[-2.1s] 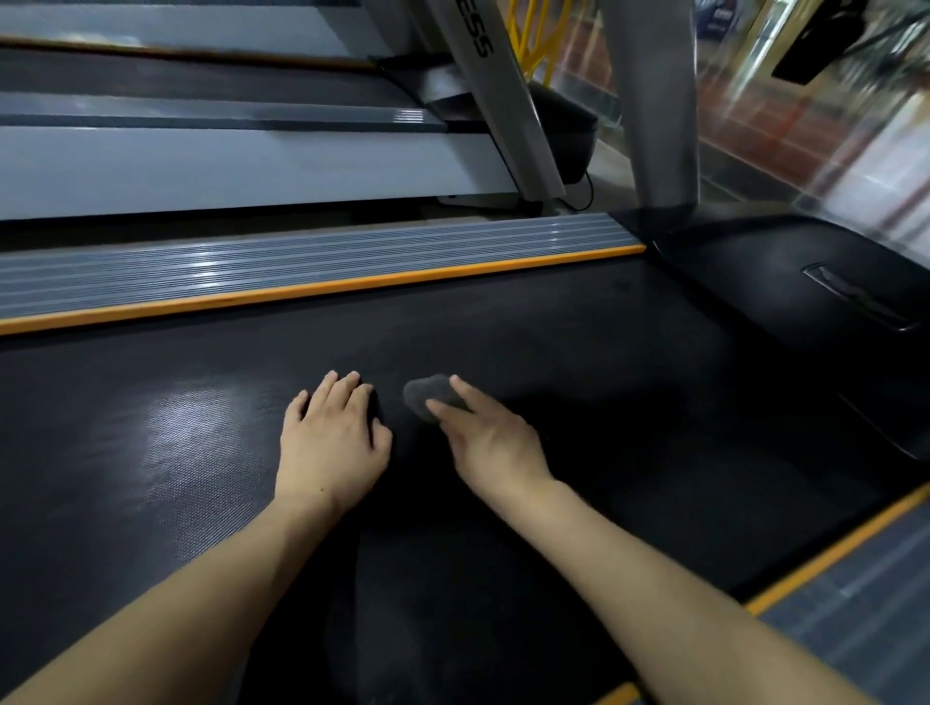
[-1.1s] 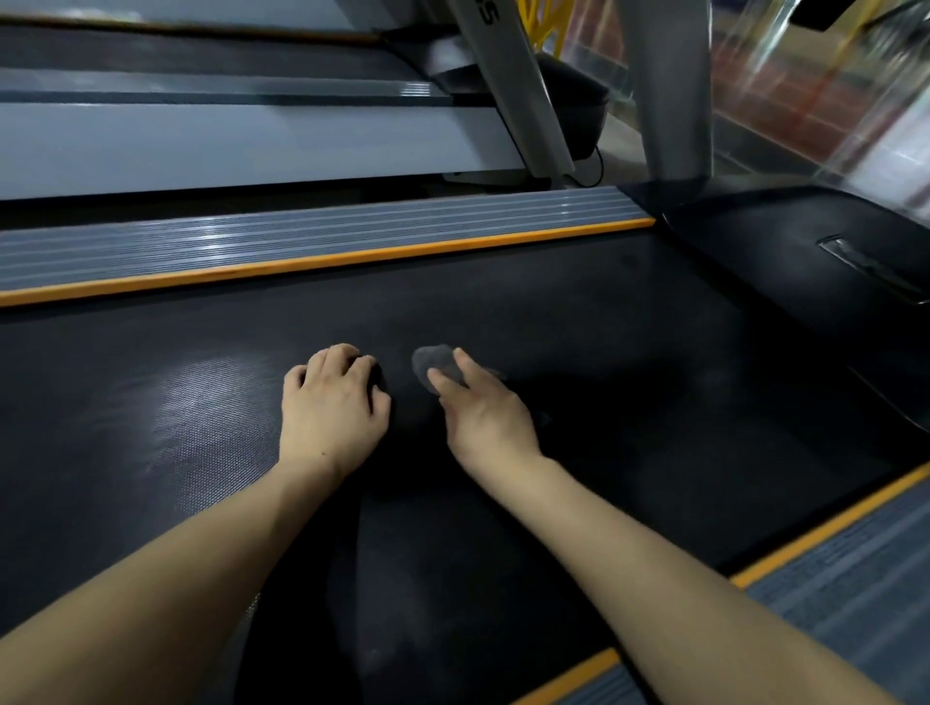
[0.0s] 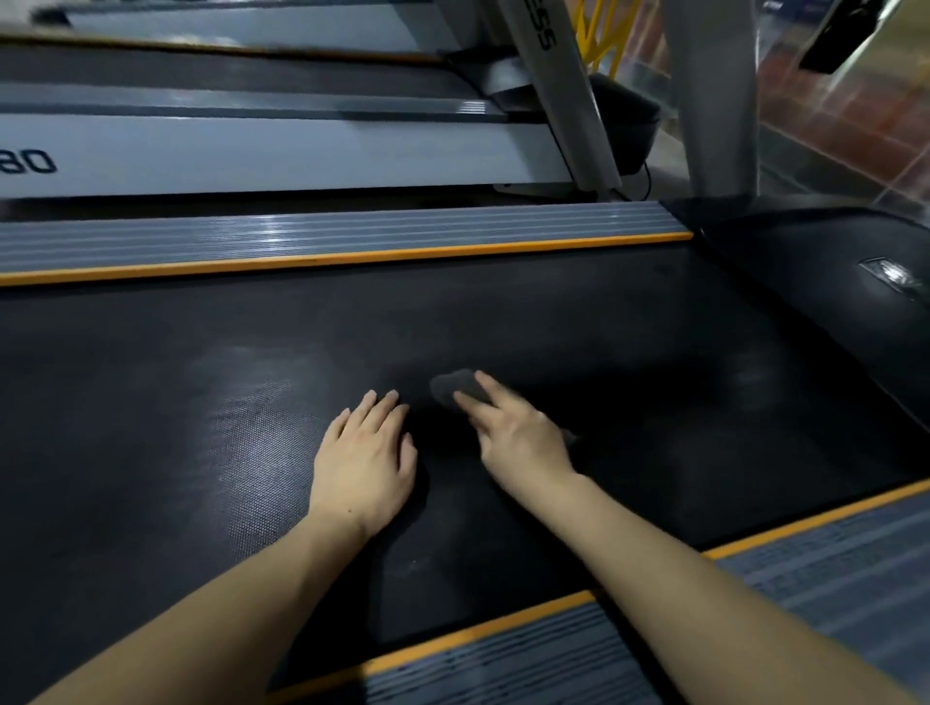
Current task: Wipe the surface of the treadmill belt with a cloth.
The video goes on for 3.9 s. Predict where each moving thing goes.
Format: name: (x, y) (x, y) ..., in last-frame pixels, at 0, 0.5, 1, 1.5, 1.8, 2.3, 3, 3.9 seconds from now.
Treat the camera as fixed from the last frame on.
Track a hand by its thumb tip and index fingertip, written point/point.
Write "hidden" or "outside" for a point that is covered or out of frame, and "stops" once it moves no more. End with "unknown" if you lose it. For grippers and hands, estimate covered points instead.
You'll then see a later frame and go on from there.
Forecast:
dark gray cloth: (456, 388) (442, 400) (465, 399) (510, 393) (628, 397) (590, 422) (610, 442) (407, 500)
left hand: (404, 436)/(403, 413) (406, 435)/(398, 415) (410, 434)/(399, 419) (411, 437)/(400, 418) (407, 440)/(399, 414) (398, 471)/(398, 432) (385, 550)/(385, 492) (358, 548)/(345, 504)
right hand: (477, 431)/(459, 400) (452, 447)/(436, 414) (480, 444)/(465, 413) (516, 431)/(504, 401) (630, 423)/(613, 403) (605, 454)/(585, 424) (628, 479)/(610, 451) (424, 536)/(403, 505)

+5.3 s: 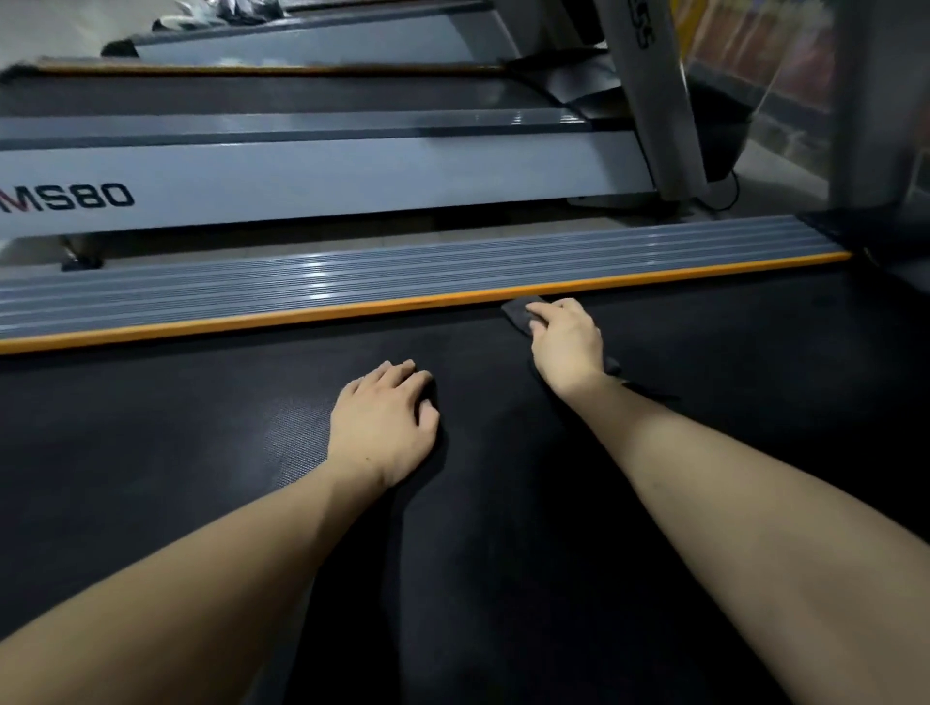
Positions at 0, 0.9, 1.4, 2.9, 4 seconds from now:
dark gray cloth: (526, 314) (345, 340) (451, 319) (503, 320) (529, 338)
left hand: (424, 401)/(428, 384) (284, 414)/(292, 388) (288, 418)/(296, 392) (297, 417)/(290, 385) (296, 419)/(290, 386)
right hand: (536, 320)/(531, 311) (348, 361)/(347, 345) (445, 343)/(442, 333) (512, 349)/(515, 322) (542, 365)/(541, 343)

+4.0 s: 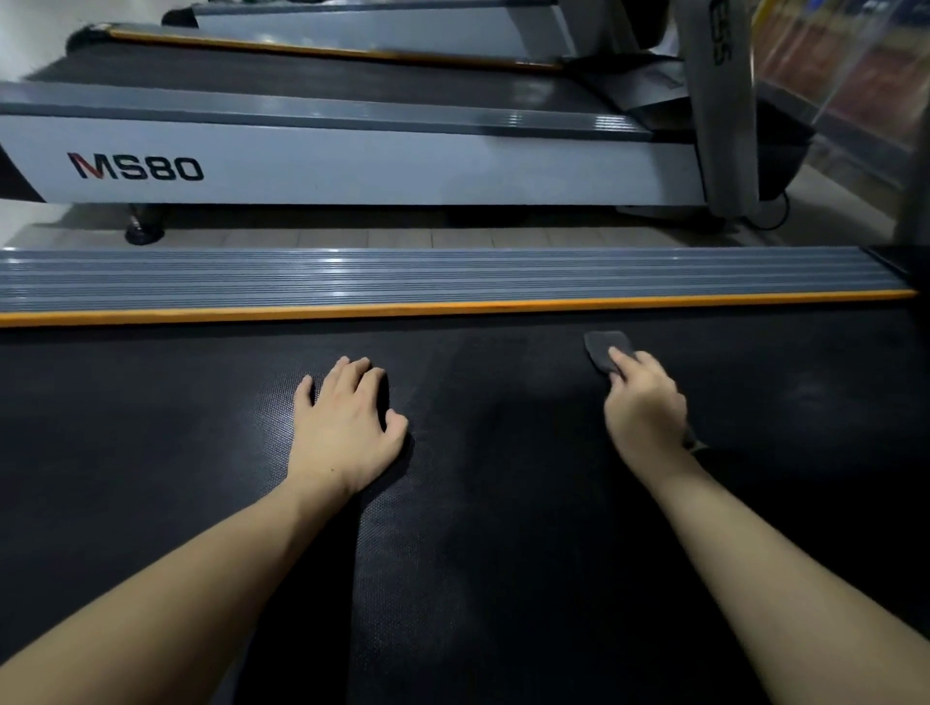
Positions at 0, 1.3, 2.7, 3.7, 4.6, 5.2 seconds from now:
dark gray cloth: (609, 352) (419, 435) (401, 363) (468, 503) (550, 352) (490, 423)
left hand: (391, 411)/(379, 378) (347, 459)/(353, 437) (326, 465)/(331, 432) (391, 485)/(390, 455) (389, 484)/(390, 454) (346, 501)/(347, 469)
right hand: (621, 380)/(620, 358) (441, 472)/(431, 440) (418, 372)/(402, 350) (503, 518)/(478, 488) (565, 372)/(555, 348) (508, 449)/(493, 421)

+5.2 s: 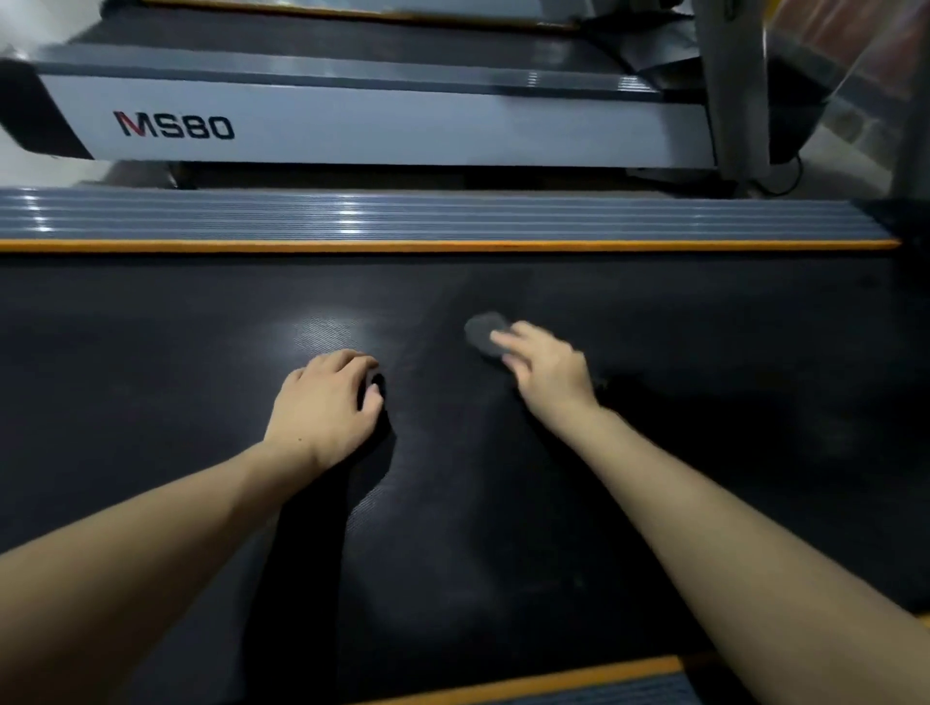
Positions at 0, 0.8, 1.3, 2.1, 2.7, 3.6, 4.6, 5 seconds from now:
dark gray cloth: (491, 334) (395, 371) (382, 317) (378, 414) (384, 398) (573, 406) (556, 458) (371, 537)
left hand: (373, 384)/(372, 366) (340, 396)/(346, 364) (337, 397)/(346, 358) (331, 402)/(342, 360) (333, 454)/(339, 413) (318, 524)/(325, 469) (291, 553)/(299, 494) (291, 575)/(300, 512)
right hand: (506, 355)/(494, 332) (420, 389)/(402, 370) (407, 333)/(391, 315) (404, 435)/(384, 409) (392, 430)/(384, 397) (574, 438)/(576, 406) (570, 500)/(558, 459) (409, 577)/(379, 536)

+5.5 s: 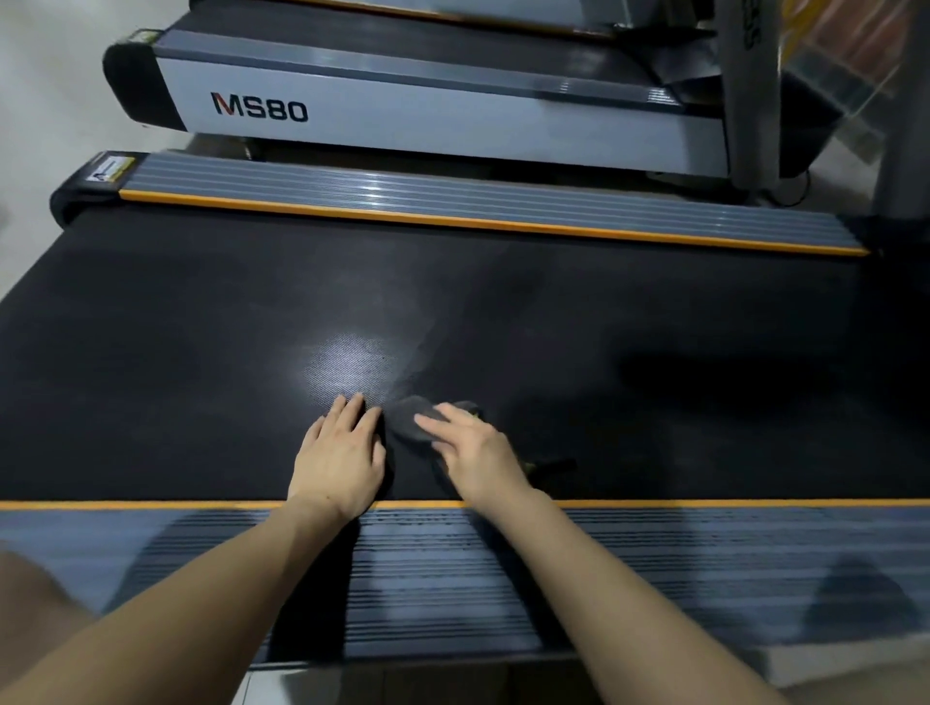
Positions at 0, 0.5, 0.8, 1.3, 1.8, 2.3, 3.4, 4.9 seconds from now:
dark gray cloth: (417, 420) (444, 438) (504, 431) (433, 458) (415, 395) (431, 261) (339, 231) (443, 231)
left hand: (376, 437)/(378, 409) (374, 438)/(374, 417) (362, 439)/(360, 414) (360, 434)/(362, 422) (361, 382)/(367, 361) (351, 309)/(356, 288) (294, 272)/(301, 255) (288, 277)/(292, 266)
right hand: (440, 445)/(422, 419) (468, 460)/(450, 435) (527, 457)/(508, 431) (454, 479)/(433, 453) (435, 404)/(419, 385) (442, 270)/(435, 258) (335, 247)/(335, 239) (431, 239)/(436, 237)

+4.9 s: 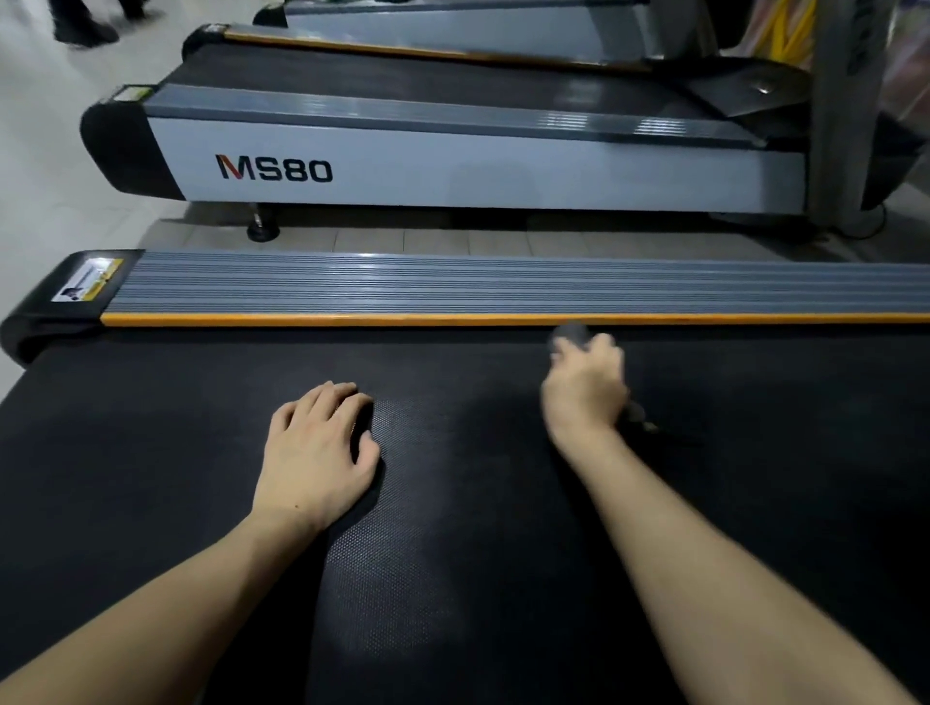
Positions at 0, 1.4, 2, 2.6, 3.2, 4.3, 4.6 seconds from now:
dark gray cloth: (573, 340) (444, 395) (510, 407) (548, 419) (495, 418) (393, 349) (381, 493)
left hand: (363, 436)/(363, 412) (357, 441)/(353, 414) (358, 435)/(355, 417) (345, 449)/(356, 421) (327, 511)/(331, 480) (327, 505)/(328, 478) (326, 502)/(325, 473)
right hand: (558, 353)/(559, 348) (462, 421)/(451, 399) (537, 430)/(538, 396) (561, 445)/(565, 420) (510, 441)/(511, 414) (398, 356)/(397, 342) (409, 503)/(393, 480)

